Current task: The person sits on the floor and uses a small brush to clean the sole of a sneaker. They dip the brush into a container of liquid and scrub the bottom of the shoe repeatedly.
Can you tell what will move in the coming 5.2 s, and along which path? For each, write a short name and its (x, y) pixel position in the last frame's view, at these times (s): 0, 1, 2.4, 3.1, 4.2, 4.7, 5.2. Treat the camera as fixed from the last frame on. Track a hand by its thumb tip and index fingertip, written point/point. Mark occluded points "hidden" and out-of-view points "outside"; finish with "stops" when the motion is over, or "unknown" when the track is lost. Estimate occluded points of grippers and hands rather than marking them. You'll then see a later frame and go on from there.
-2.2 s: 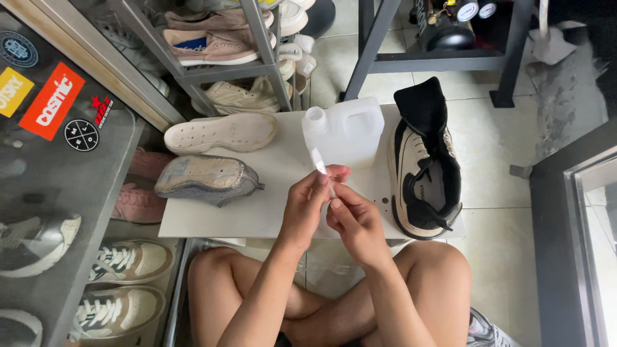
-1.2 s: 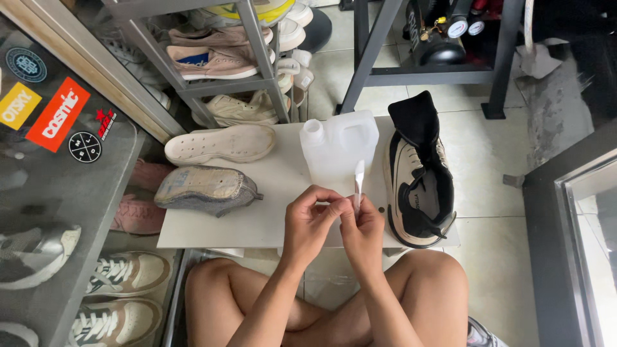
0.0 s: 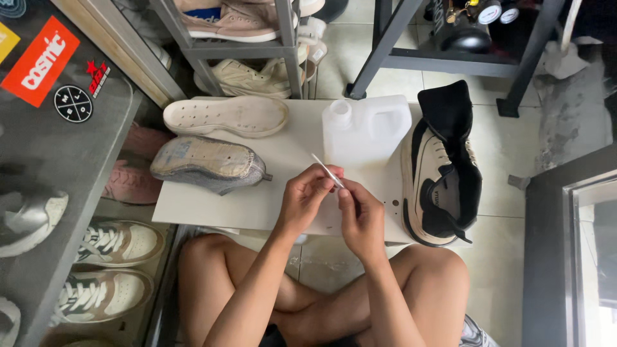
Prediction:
right hand: (344, 188)/(332, 183) (344, 188)/(330, 201) (337, 186)/(327, 195) (342, 189)/(335, 206) (355, 182)/(334, 199) (335, 182)/(330, 203) (335, 182)/(326, 197)

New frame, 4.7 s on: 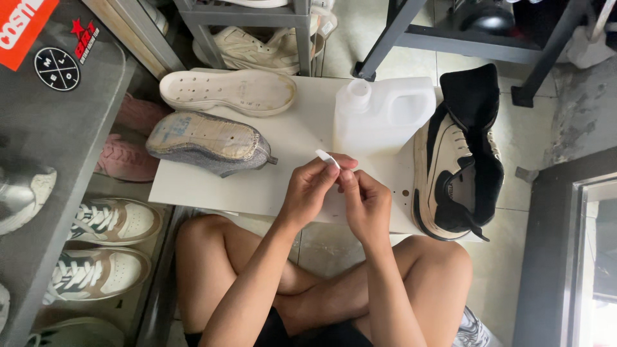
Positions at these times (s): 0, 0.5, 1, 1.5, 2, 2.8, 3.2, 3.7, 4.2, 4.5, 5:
small white brush: (331, 160) (331, 157) (332, 159) (330, 158) (329, 157) (326, 159) (329, 163) (334, 165) (339, 169) (332, 172) (327, 173)
left hand: (338, 165)/(355, 162) (333, 159)/(351, 160) (340, 164)/(355, 162) (336, 160)/(352, 160) (336, 159)/(345, 157) (331, 157)/(327, 168) (334, 162)/(328, 171) (340, 164)/(336, 170) (351, 180)/(345, 182) (333, 165)/(335, 172) (327, 158)/(333, 171)
right hand: (346, 169)/(338, 191) (346, 169)/(335, 185) (346, 171)/(339, 192) (349, 168)/(336, 185) (340, 174)/(338, 173) (348, 173)/(336, 171) (357, 173)/(340, 171) (358, 169)/(346, 171) (347, 179)/(347, 181) (347, 180)/(339, 182) (488, 166)/(475, 154)

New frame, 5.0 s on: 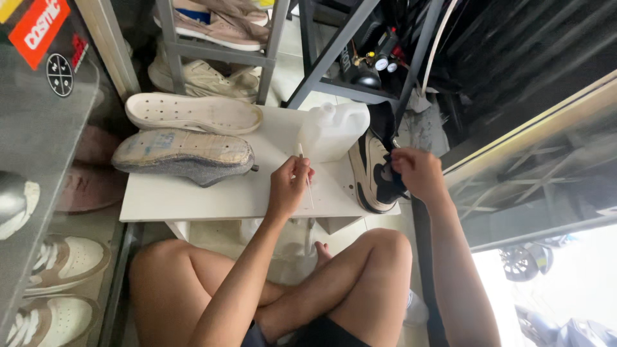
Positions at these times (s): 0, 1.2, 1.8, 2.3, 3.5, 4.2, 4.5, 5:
small white brush: (306, 173) (319, 180) stops
left hand: (306, 161)/(309, 173) (319, 164)/(318, 178) stops
right hand: (402, 161)/(393, 155) (375, 153)/(373, 160) (381, 151)/(382, 163) (417, 120)/(414, 120) (374, 159)/(374, 153) (394, 153)/(397, 144) (377, 151)/(381, 148) (385, 163)/(384, 169)

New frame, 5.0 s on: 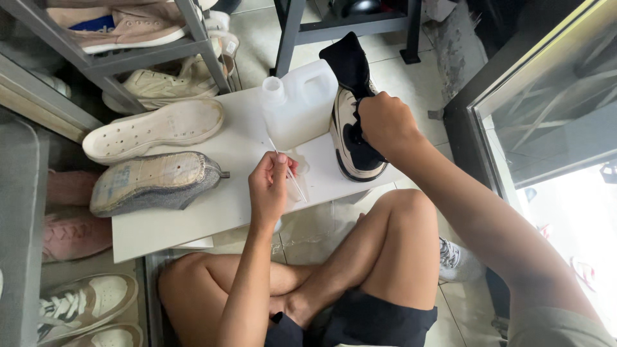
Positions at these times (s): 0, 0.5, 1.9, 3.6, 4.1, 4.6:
small white brush: (287, 171) (287, 170) (433, 105) (417, 101) (426, 100) (451, 107)
black and cream sneaker: (359, 125) (347, 125) (365, 105) (357, 121) (357, 109) (381, 129)
left hand: (282, 155)/(289, 167) (284, 156)/(290, 168) (416, 156)/(375, 124) (404, 286)/(410, 279) (413, 136)/(374, 141) (385, 131)/(364, 148)
right hand: (377, 119)/(378, 126) (347, 128)/(351, 102) (425, 119)/(412, 126) (413, 116)/(398, 129) (420, 115)/(403, 127) (438, 122)/(424, 121)

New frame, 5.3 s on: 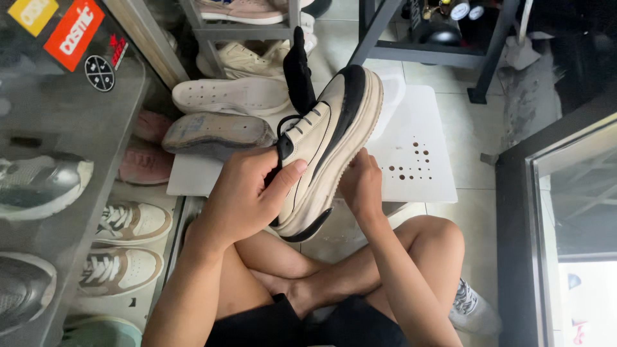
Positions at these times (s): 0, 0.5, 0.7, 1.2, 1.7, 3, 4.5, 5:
small white brush: (474, 119) (440, 98) (425, 89) (407, 37) (429, 43) (409, 44) (405, 61) (405, 59)
black and cream sneaker: (326, 149) (289, 181) (290, 186) (300, 182) (328, 143) (338, 142) (329, 136) (325, 137)
white plastic jug: (389, 101) (389, 101) (389, 101) (381, 103) (396, 98) (375, 98) stops
left hand: (299, 159)/(279, 190) (266, 192)/(248, 217) (266, 195)/(251, 218) (275, 187)/(247, 206) (305, 136)/(284, 153) (314, 159)/(299, 142) (334, 186)/(329, 178) (331, 199)/(331, 202)
right hand: (344, 166)/(356, 169) (394, 145)/(418, 147) (405, 90)/(410, 91) (394, 44)/(416, 70) (417, 37)/(447, 58) (418, 56)/(415, 55) (420, 42)/(409, 62) (406, 41)/(409, 59)

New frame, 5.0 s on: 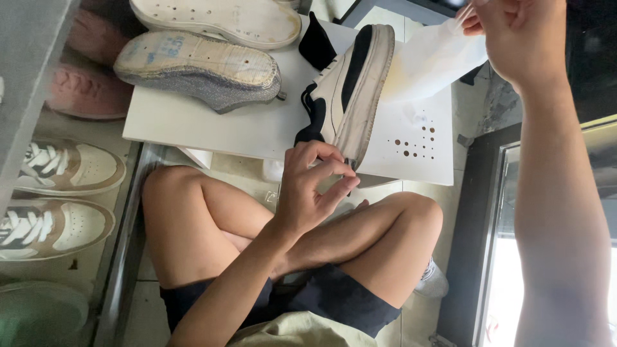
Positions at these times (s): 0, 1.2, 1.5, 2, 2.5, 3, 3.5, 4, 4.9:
small white brush: (467, 13) outside (490, 8) (506, 21) (495, 32) (423, 93) (387, 112) (383, 100) (384, 98)
left hand: (357, 177)/(351, 178) (342, 182)/(342, 179) (343, 181)/(342, 179) (342, 183)/(340, 180) (344, 185)/(342, 185) stops
right hand: outside/(469, 15) outside outside (517, 24)/(515, 21) (510, 27)/(498, 36) (441, 80)/(437, 83) (391, 99)/(392, 94) (384, 94)/(385, 88) (384, 91)/(390, 91)

